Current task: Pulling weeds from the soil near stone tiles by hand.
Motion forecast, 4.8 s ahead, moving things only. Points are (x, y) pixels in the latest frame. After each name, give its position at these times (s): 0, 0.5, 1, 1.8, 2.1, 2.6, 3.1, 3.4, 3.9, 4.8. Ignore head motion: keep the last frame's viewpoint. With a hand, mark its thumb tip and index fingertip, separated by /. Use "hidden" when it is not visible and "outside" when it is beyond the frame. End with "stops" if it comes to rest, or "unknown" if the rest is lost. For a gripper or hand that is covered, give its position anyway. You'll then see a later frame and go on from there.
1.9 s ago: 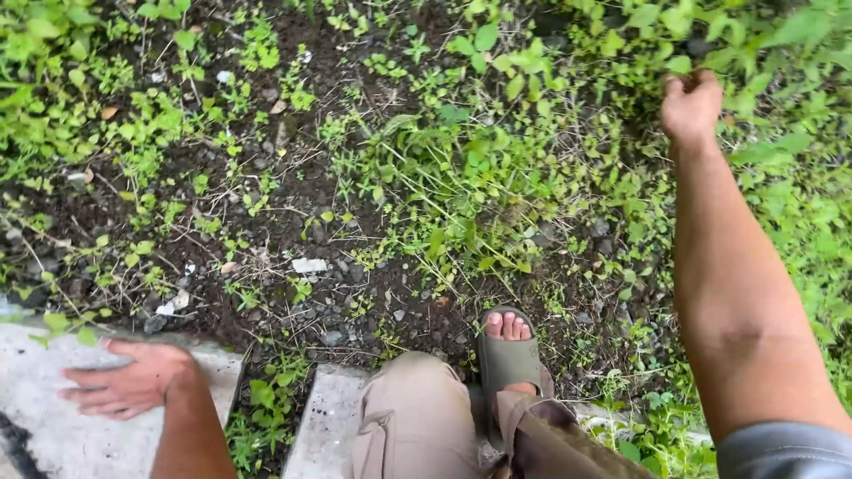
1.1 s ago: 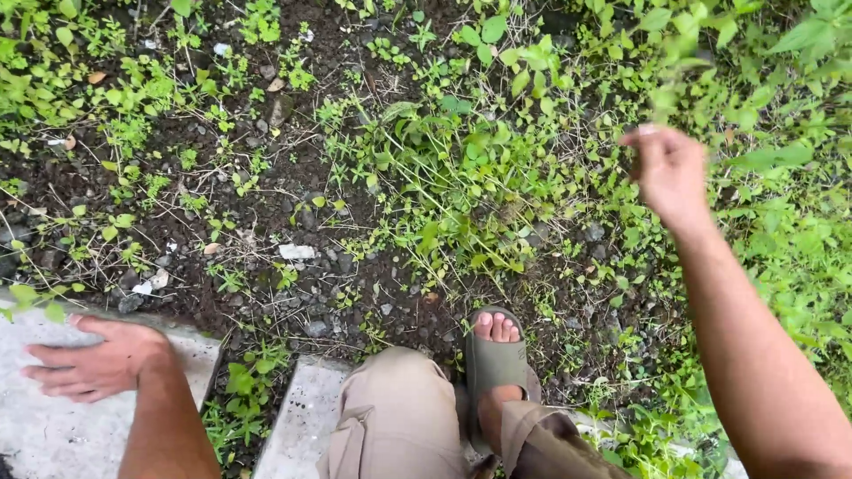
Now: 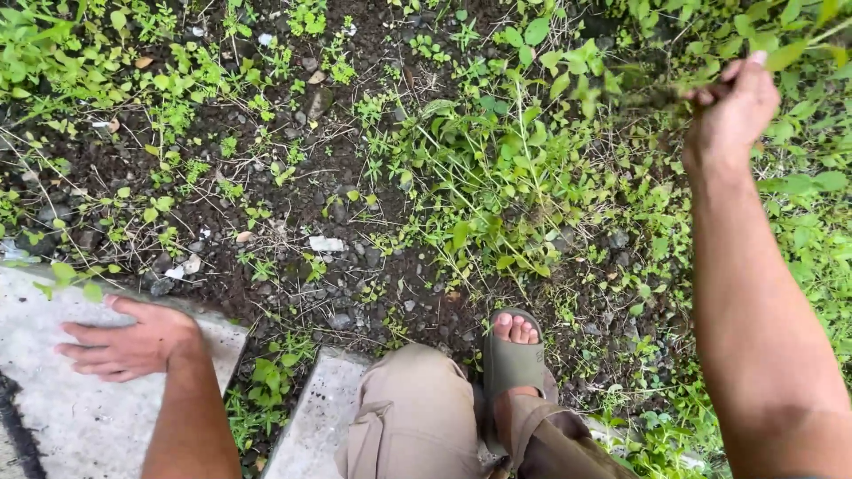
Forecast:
weed with pointed leaves: (765, 53) (816, 196) (513, 174) (513, 174) (513, 174) (513, 174) (513, 174) hidden hidden hidden
small green weed: hidden hidden (574, 66) (603, 56) (537, 158) hidden hidden hidden hidden hidden
light green leafy weed: hidden hidden hidden (581, 92) (581, 92) (563, 75) (626, 69) (531, 143) hidden hidden
right hand: (761, 58)/(730, 74) (791, 220)/(767, 212) (567, 109)/(554, 95) (627, 48)/(611, 82) (577, 167)/(573, 161) (550, 93)/(554, 77) (613, 88)/(594, 118) (526, 170)/(543, 148) (519, 107)/(512, 108) (530, 215)/(528, 227)

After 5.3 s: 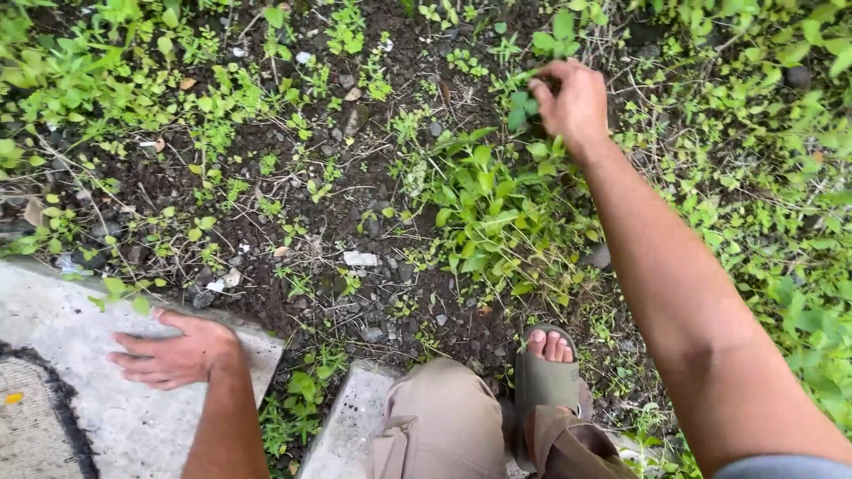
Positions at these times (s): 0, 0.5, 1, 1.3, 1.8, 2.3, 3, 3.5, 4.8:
weed with oval leaves: (556, 40) (550, 54) (537, 217) (565, 187) stops
small green weed: hidden hidden hidden (690, 17) (680, 33) (671, 48) hidden hidden hidden
left hand: (151, 311)/(109, 339) (150, 309)/(109, 335) (142, 307)/(102, 338) (142, 306)/(104, 335) (132, 311)/(96, 338) (138, 309)/(102, 338) (141, 312)/(104, 342) (146, 317)/(109, 344) (152, 309)/(112, 334)
right hand: (534, 83)/(533, 75) (560, 84)/(553, 89) (568, 247)/(566, 256) (651, 86)/(634, 83) (646, 33)/(634, 36) (687, 6)/(674, 17) (606, 72)/(609, 60) outside/(567, 8) outside

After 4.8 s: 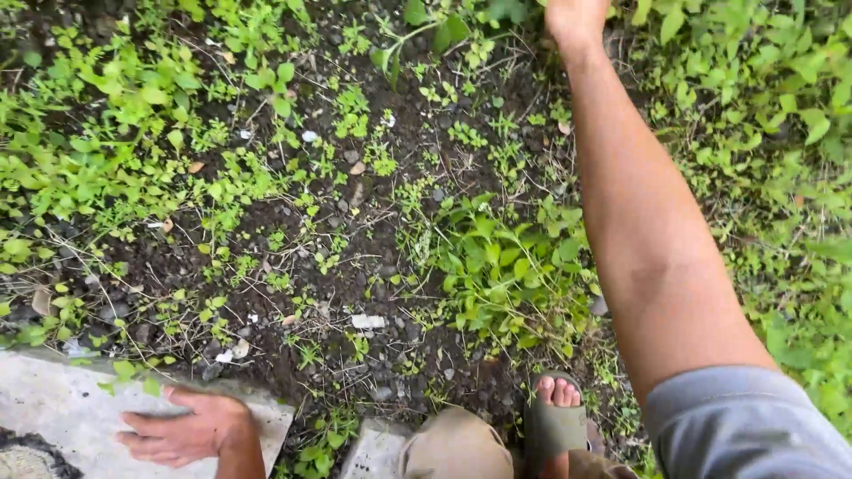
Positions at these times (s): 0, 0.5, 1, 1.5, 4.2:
weed with broad dark leaves: (513, 11) (530, 9) (663, 28) (839, 150) (442, 279)
left hand: (157, 390)/(119, 420) (158, 391)/(123, 419) (165, 395)/(127, 427) (160, 394)/(121, 427) (142, 382)/(107, 419)
right hand: (534, 7)/outside (561, 1)/outside (659, 36)/(641, 30) (832, 207)/(802, 205) (630, 190)/(617, 215)

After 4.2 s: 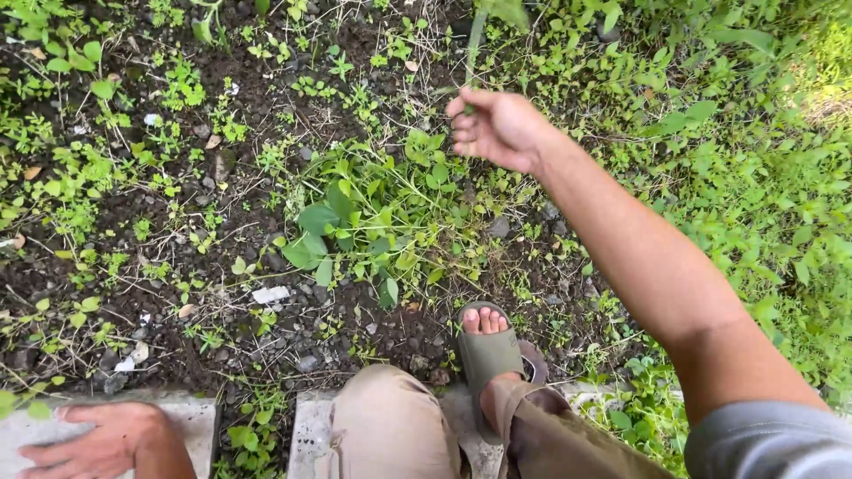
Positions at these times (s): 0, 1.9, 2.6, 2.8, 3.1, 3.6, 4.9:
tall weed with pale stem: (479, 40) (337, 127) (337, 127) (337, 127) (337, 127) hidden hidden
tall thin weed: hidden (502, 19) (394, 175) (394, 175) (394, 175) hidden hidden
bushy bright green weed: hidden hidden outside outside outside (324, 147) hidden
right hand: (463, 90)/(454, 113) (485, 16)/(470, 44) outside outside outside (372, 144)/(389, 165) outside

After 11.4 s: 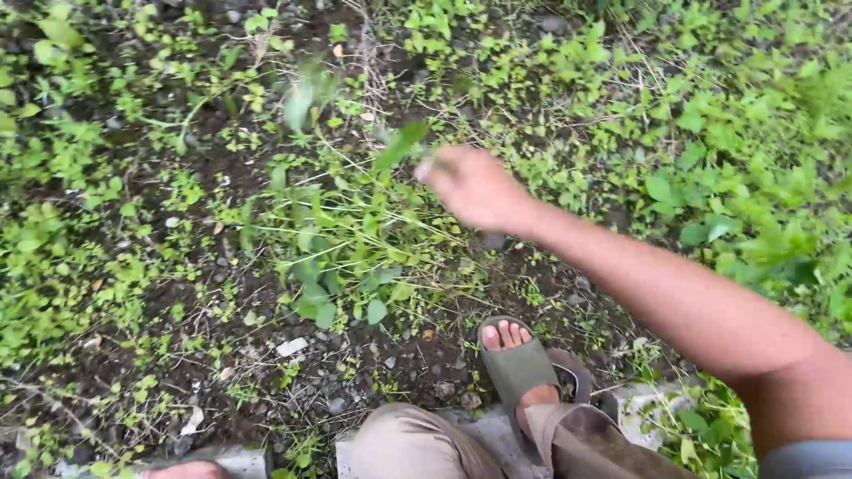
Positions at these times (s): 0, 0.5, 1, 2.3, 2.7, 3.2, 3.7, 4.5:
long leafy weed: (379, 144) (348, 211) hidden hidden hidden hidden hidden hidden
weed with narrow leaves: hidden hidden hidden outside outside (407, 80) hidden hidden
weed with curved stem: (200, 106) (200, 106) (200, 106) (200, 106) (200, 106) (200, 106) (200, 106) (200, 67)
right hand: (442, 174)/(435, 174) (457, 27)/(465, 15) outside outside outside (414, 111)/(415, 132) (441, 117)/(445, 112) (250, 70)/(266, 82)

